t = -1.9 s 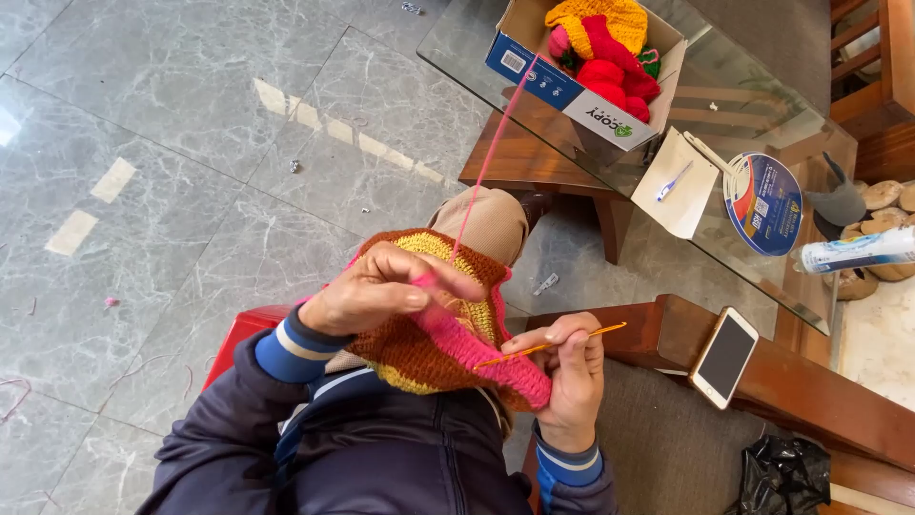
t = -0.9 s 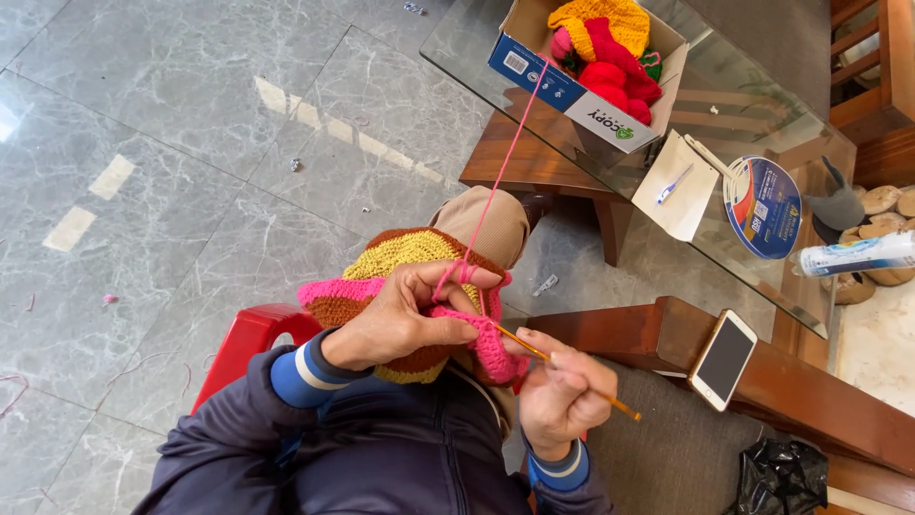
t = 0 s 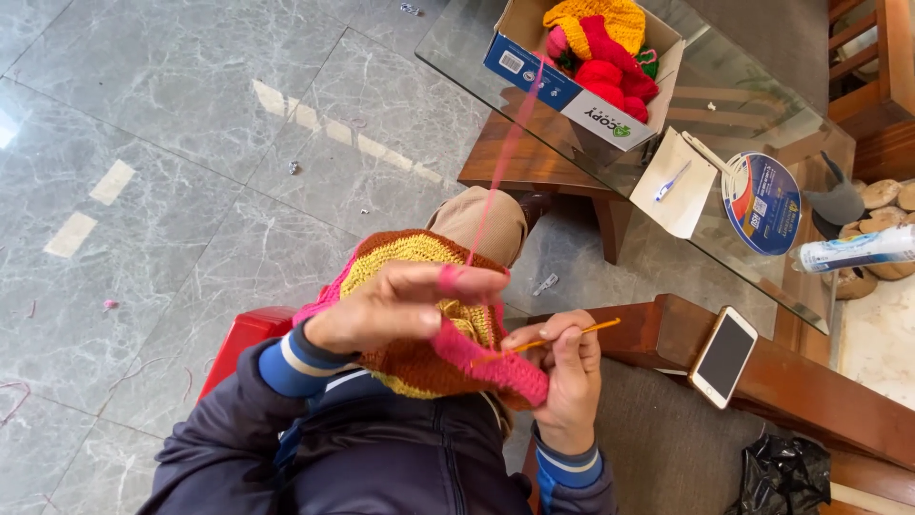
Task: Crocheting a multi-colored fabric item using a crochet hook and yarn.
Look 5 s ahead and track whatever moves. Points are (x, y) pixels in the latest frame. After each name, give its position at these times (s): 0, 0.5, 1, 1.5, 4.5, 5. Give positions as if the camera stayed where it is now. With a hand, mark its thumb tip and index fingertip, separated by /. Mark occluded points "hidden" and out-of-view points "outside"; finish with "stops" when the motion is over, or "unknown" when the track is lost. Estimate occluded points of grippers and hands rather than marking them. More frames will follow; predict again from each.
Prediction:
orange crochet hook: (546, 342) (507, 351) (547, 373) (563, 365) (514, 290) (546, 336)
yellow, brown and pink crochet piece: (417, 308) (400, 287) (404, 296) (406, 292) (456, 251) (443, 268)
pink yarn strand: (503, 160) (509, 159) (502, 159) (503, 162) (500, 163) (495, 178)
left hand: (443, 325)/(487, 283) (496, 347)/(473, 243) (473, 338)/(501, 267) (455, 353)/(495, 309) (486, 297)/(484, 305) (490, 335)/(448, 350)
right hand: (573, 332)/(547, 335) (500, 356)/(505, 344) (554, 386)/(547, 364) (585, 372)/(564, 359) outside (518, 341)/(516, 307)

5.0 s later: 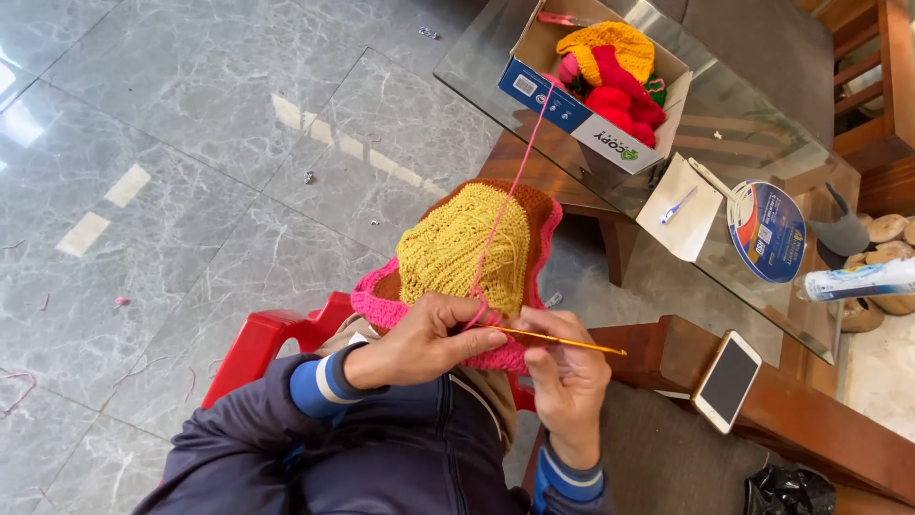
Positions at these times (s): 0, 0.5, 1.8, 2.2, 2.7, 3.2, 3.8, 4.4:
orange crochet hook: (558, 339) (570, 324) (561, 311) (573, 331) (524, 340) (566, 370) (563, 351) (559, 337)
pink yarn strand: (515, 186) (511, 175) (507, 176) (506, 177) (514, 176) (505, 180) (507, 180) (505, 163)
left hand: (503, 336)/(461, 348) (481, 307)/(484, 322) (491, 320)/(500, 275) (490, 318)/(497, 281) (479, 301)/(483, 270) (472, 320)/(464, 319) (475, 309)/(450, 208) (449, 310)/(461, 231)
right hand: (530, 342)/(528, 310) (551, 319)/(553, 316) (577, 306)/(564, 302) (563, 325)/(558, 320) (512, 334)/(510, 325) (549, 361)/(550, 353) (556, 350)/(551, 339) (560, 339)/(547, 331)

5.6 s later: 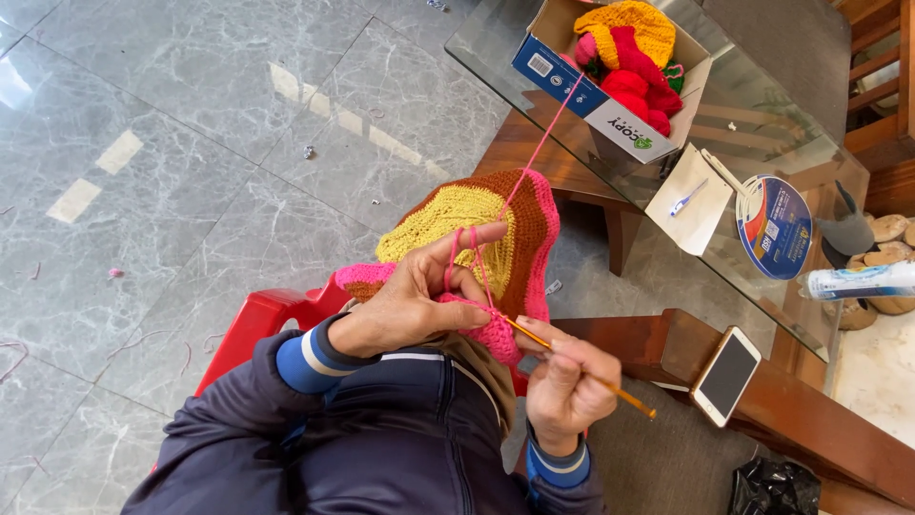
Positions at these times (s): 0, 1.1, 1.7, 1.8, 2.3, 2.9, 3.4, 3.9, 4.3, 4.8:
orange crochet hook: (578, 365) (567, 386) (577, 361) (578, 342) (599, 354) (556, 345) (586, 328) (524, 347) (591, 348) (582, 374)
yellow, brown and pink crochet piece: (457, 257) (462, 259) (464, 262) (462, 259) (474, 282) (440, 266) (443, 265) (444, 258) (450, 263) (462, 280)
pink yarn strand: (536, 150) (535, 165) (534, 175) (535, 171) (515, 161) (543, 157) (535, 167) (541, 166) (536, 170) (511, 163)
left hand: (489, 316)/(503, 228) (478, 329)/(514, 269) (473, 333)/(510, 292) (490, 330)/(515, 276) (490, 314)/(470, 305) (505, 331)/(514, 240) (499, 332)/(518, 265) (503, 329)/(513, 261) (497, 325)/(500, 304) (496, 319)/(497, 301)
right hand: (568, 357)/(568, 344) (561, 382)/(556, 369) (577, 359)/(568, 351) (577, 344)/(567, 336) (616, 347)/(591, 349) (544, 342)/(546, 325) (605, 325)/(580, 321) (508, 343)/(510, 340) (588, 348)/(575, 337) (588, 369)/(567, 372)

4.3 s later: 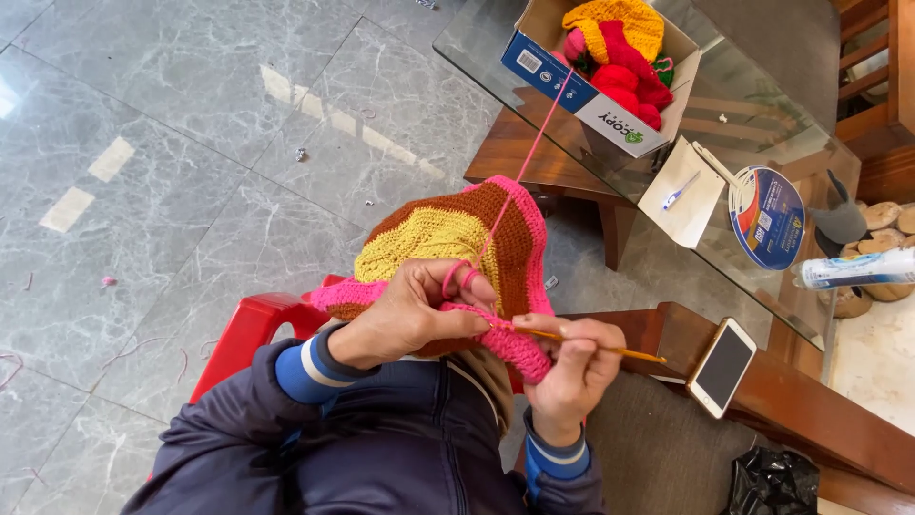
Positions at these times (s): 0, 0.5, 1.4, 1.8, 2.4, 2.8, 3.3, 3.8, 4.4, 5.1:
orange crochet hook: (583, 343) (575, 369) (521, 338) (582, 374) (575, 345) (621, 393) (515, 343) (564, 382) (560, 331) (536, 352)
yellow, brown and pink crochet piece: (440, 262) (453, 278) (413, 268) (420, 271) (423, 271) (430, 293) (403, 282) stops
pink yarn strand: (525, 166) (498, 159) (529, 150) (507, 163) (513, 163) (524, 172) (509, 153) (517, 155) (509, 155) (509, 155)
left hand: (489, 322)/(492, 301) (488, 316)/(489, 299) (500, 348)/(502, 245) (488, 329)/(504, 286) (493, 313)/(494, 294) (463, 412)/(514, 311) (505, 341)/(480, 221) (476, 335)/(510, 251) (501, 335)/(508, 249) (496, 345)/(514, 254)
right hand: (581, 343)/(568, 333) (581, 365)/(561, 367) (511, 345)/(509, 336) (576, 369)/(574, 352) (568, 342)/(559, 330) (625, 389)/(605, 378) (503, 342)/(508, 334) (557, 375)/(549, 363) (566, 330)/(553, 324) (527, 336)/(526, 331)

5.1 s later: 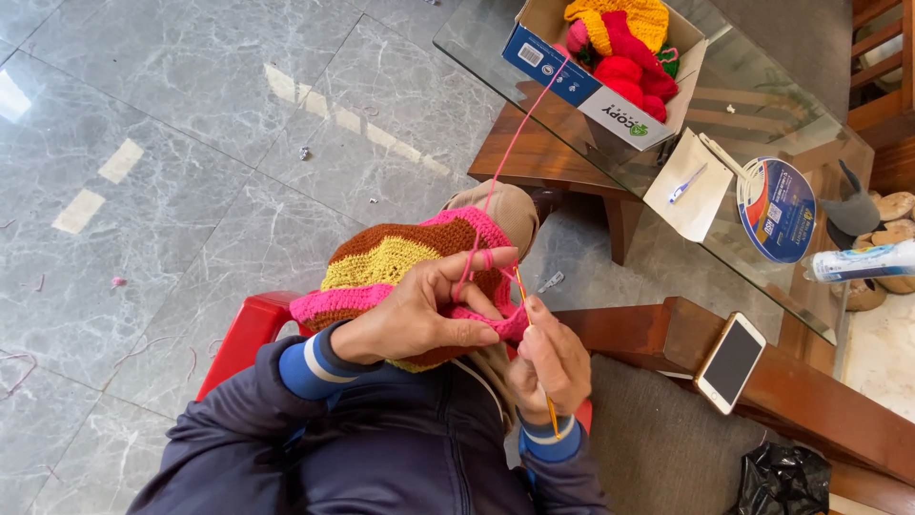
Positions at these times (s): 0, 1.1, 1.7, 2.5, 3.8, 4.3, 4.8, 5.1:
orange crochet hook: (538, 351) (519, 346) (577, 342) (537, 353) (541, 371) (567, 389) (563, 324) (630, 413)
yellow, brown and pink crochet piece: (406, 279) (405, 279) (414, 281) (406, 280) (402, 281) (410, 288) (408, 284) (438, 309)
pink yarn strand: (508, 153) (510, 152) (510, 160) (520, 156) (519, 157) (519, 167) (516, 164) (533, 196)
left hand: (497, 344)/(514, 253) (486, 315)/(500, 257) (490, 318)/(486, 295) (490, 332)/(482, 220) (483, 329)/(501, 238) (453, 347)/(507, 290) (497, 323)/(508, 280) (481, 370)/(477, 392)
right hand: (528, 335)/(527, 330) (512, 341)/(510, 332) (576, 344)/(564, 334) (538, 355)/(531, 344) (536, 372)/(532, 355) (568, 389)/(557, 375) (564, 323)/(553, 313) (635, 397)/(613, 391)

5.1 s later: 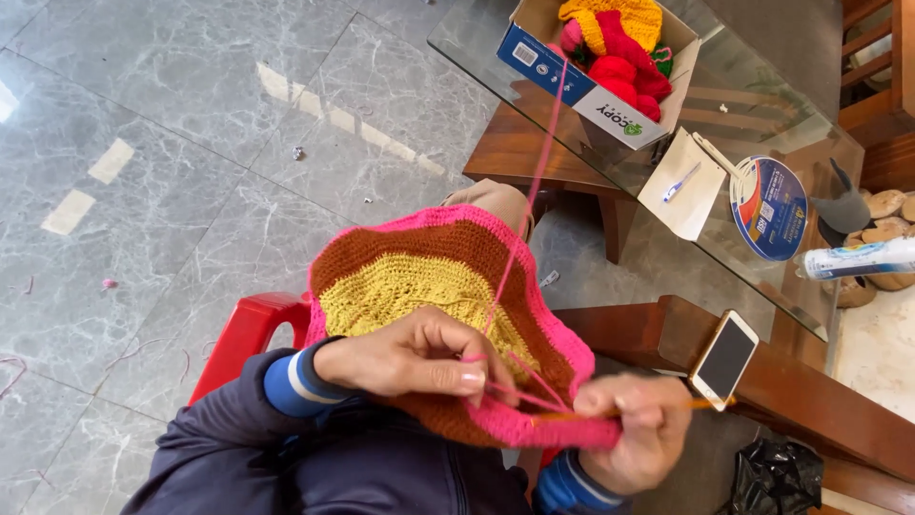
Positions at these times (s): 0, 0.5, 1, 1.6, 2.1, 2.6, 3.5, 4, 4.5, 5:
orange crochet hook: (629, 411) (561, 348) (572, 327) (515, 359) (585, 362) (534, 341) (572, 333) (515, 344) (557, 378) (577, 376)
yellow, brown and pink crochet piece: (436, 308) (417, 295) (413, 291) (412, 288) (412, 289) (405, 286) (410, 287) (405, 285) (405, 285) (414, 287)
pink yarn strand: (532, 193) (524, 156) (518, 152) (515, 150) (514, 149) (517, 148) (519, 151) (521, 151) (511, 159) (503, 158)
left hand: (480, 368)/(476, 391) (503, 332)/(457, 198) (490, 333)/(496, 222) (495, 320)/(475, 216) (485, 322)/(493, 235) (500, 327)/(476, 228) (493, 333)/(504, 248) (501, 337)/(491, 239) (474, 339)/(512, 268) (459, 346)/(505, 293)
right hand: (633, 395)/(612, 389) (547, 338)/(537, 326) (591, 329)/(573, 321) (508, 348)/(509, 341) (588, 355)/(578, 346) (523, 330)/(516, 317) (572, 332)/(556, 327) (502, 332)/(506, 327) (552, 373)/(543, 363) (577, 380)/(565, 362)

